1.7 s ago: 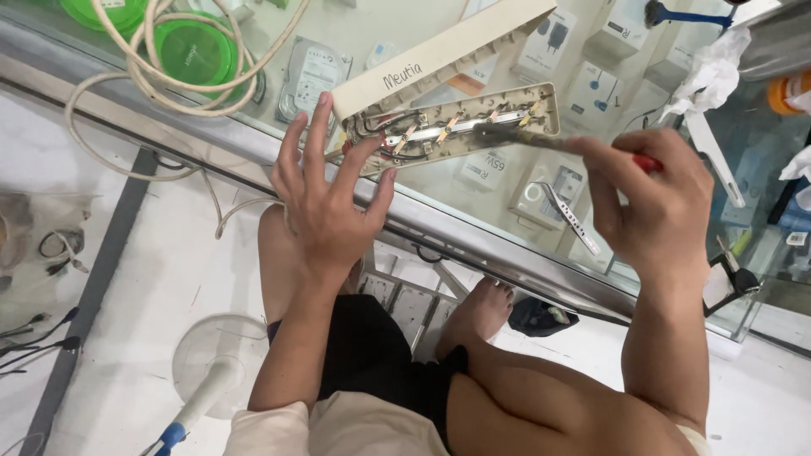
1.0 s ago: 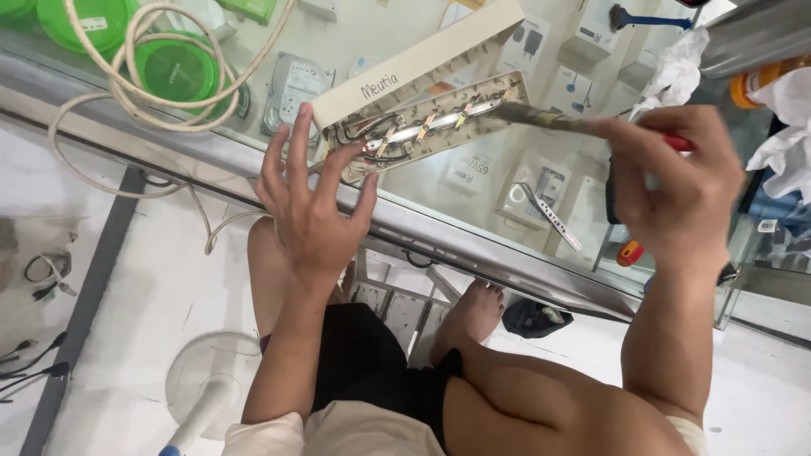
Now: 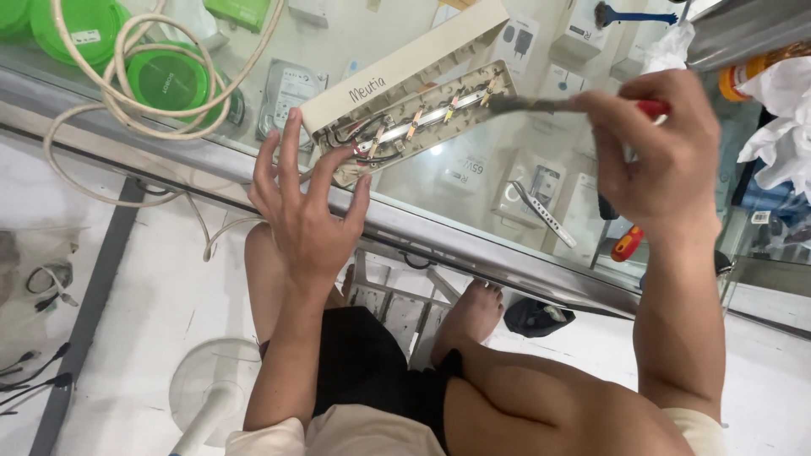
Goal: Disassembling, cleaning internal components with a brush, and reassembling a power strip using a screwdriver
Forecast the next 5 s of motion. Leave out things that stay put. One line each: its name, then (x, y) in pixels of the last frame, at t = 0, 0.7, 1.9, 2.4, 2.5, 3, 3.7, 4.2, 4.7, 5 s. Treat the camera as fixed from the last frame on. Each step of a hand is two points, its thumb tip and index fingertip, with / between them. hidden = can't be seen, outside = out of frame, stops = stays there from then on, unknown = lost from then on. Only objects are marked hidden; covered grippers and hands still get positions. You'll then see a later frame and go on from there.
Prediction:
paintbrush with red-tipped handle: (570, 106) (587, 84) (596, 69) (561, 74) (563, 72) (562, 76) (613, 64) (458, 156) (389, 178) (379, 182)
left hand: (363, 170)/(351, 152) (361, 169)/(350, 152) (364, 170)/(352, 155) (354, 174)/(311, 153) (340, 170)/(291, 144) (281, 139)/(270, 111) (292, 179)/(294, 165) (327, 176)/(319, 161) (341, 186)/(309, 153) (348, 182)/(302, 142)
right hand: (613, 93)/(588, 89) (616, 74)/(589, 82) (626, 71)/(612, 62) (566, 96)/(587, 71) (559, 101)/(574, 73) (560, 114)/(560, 100) (646, 88)/(641, 76) (486, 168)/(481, 147) (408, 182)/(408, 177) (410, 192)/(392, 181)

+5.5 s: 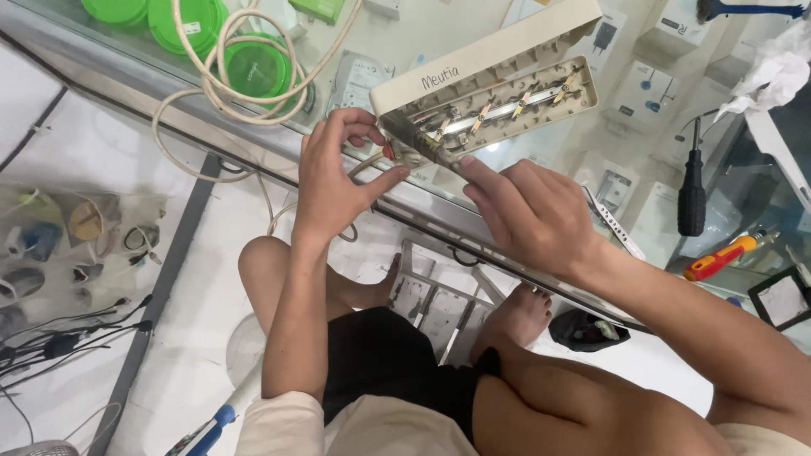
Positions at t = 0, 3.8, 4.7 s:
paintbrush with red-tipped handle: (446, 158) hidden outside
left hand: (412, 174)/(372, 124) (408, 184)/(369, 126) (519, 95)/(511, 35)
right hand: (474, 184)/(467, 167) outside (645, 7)/outside

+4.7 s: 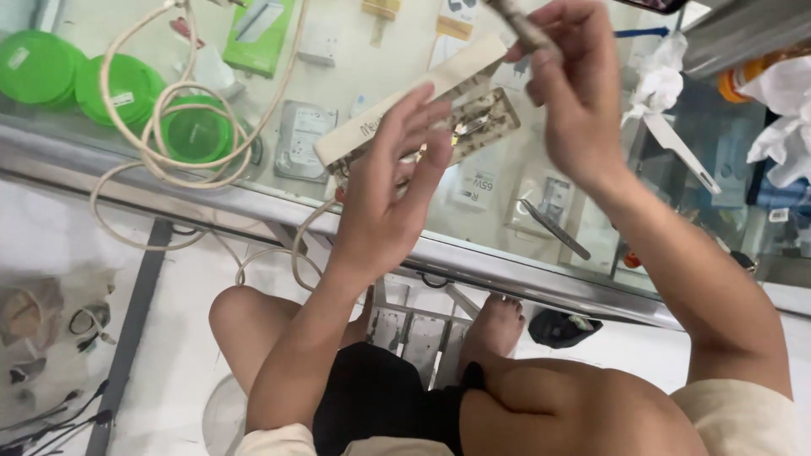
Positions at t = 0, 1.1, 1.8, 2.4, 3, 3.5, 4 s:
paintbrush with red-tipped handle: (522, 28) (397, 32) (368, 28) (368, 35) (314, 35) (303, 59) outside
curved metal tweezers: (555, 228) (609, 83) (542, 42) (527, 41) hidden hidden hidden
left hand: (441, 144)/(429, 88) (393, 42)/outside (361, 19)/outside (346, 25)/outside (314, 47)/outside (322, 67)/(320, 10) outside
right hand: (537, 51)/(538, 24) (577, 84)/(598, 67) (541, 52)/(528, 38) (523, 41)/(517, 44) outside outside outside

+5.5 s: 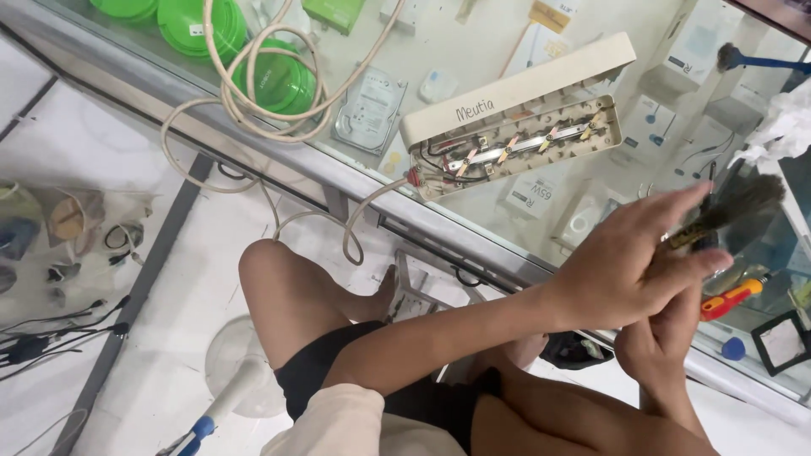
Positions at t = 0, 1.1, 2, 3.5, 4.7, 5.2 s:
paintbrush with red-tipped handle: (691, 234) (646, 236) (672, 90) stops
curved metal tweezers: hidden (659, 231) (659, 217) (532, 179) (656, 235) (671, 240)
cream four-socket power strip: (513, 124) (513, 124) (513, 124) (505, 101) (518, 112) (541, 125)
left hand: (706, 272)/(698, 186) (263, 366)/(285, 358) (380, 105)/(349, 52) (390, 101)/(384, 72) (364, 85)/(371, 42) (491, 102)/(478, 75)
right hand: (638, 279)/(651, 258) (642, 272)/(641, 253) (646, 212)/(670, 194) (527, 155)/(525, 141) (669, 233)/(674, 229) (689, 265)/(704, 258)

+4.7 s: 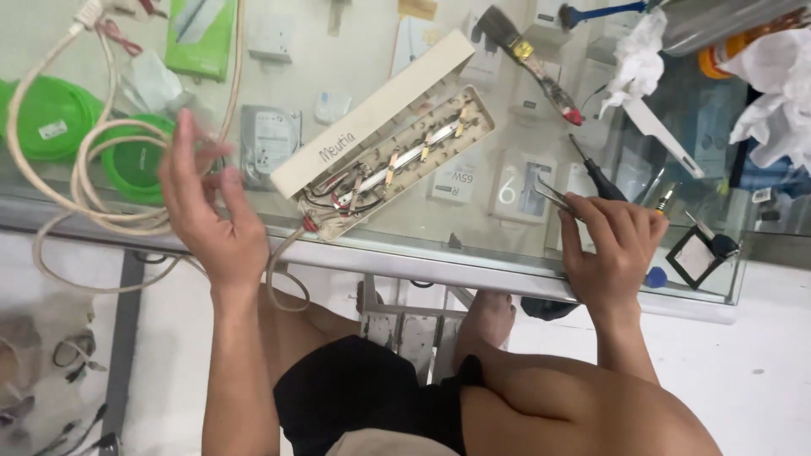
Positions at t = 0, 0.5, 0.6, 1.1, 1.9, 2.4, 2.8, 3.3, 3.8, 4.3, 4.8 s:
cream four-socket power strip: (383, 142) (411, 146) (412, 148) (419, 152) (417, 153) (409, 159) (412, 170) (441, 166) (442, 160) (438, 165) (443, 169)
left hand: (215, 167)/(200, 128) (342, 150)/(330, 119) (348, 159)/(340, 124) (366, 185)/(351, 127) (378, 213)/(360, 155) (373, 223)/(344, 164) (353, 241)/(294, 179) (374, 226)/(331, 166) (362, 214)/(317, 165) (364, 225)/(321, 172) (369, 230)/(325, 172)
right hand: (568, 204)/(570, 200) (587, 235)/(599, 224) (590, 239)/(600, 225) (597, 243)/(602, 232) (578, 246)/(585, 236) (489, 172)/(483, 72) (497, 183)/(488, 114) (526, 189)/(527, 109) (514, 180)/(512, 112) (511, 185)/(514, 116) (512, 190)/(515, 127)

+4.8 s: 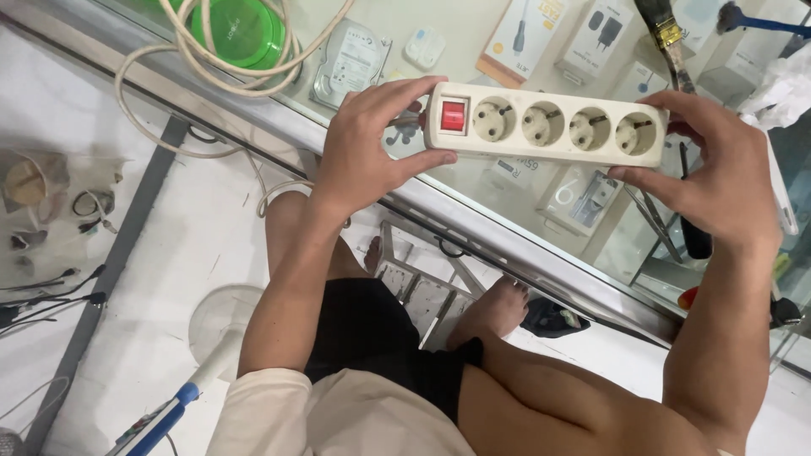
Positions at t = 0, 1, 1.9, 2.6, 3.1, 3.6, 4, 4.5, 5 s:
right hand: (612, 171)/(644, 106) (617, 166)/(650, 97) (613, 165)/(646, 97) (614, 165)/(648, 92) (614, 161)/(648, 89) (607, 164)/(642, 96) stops

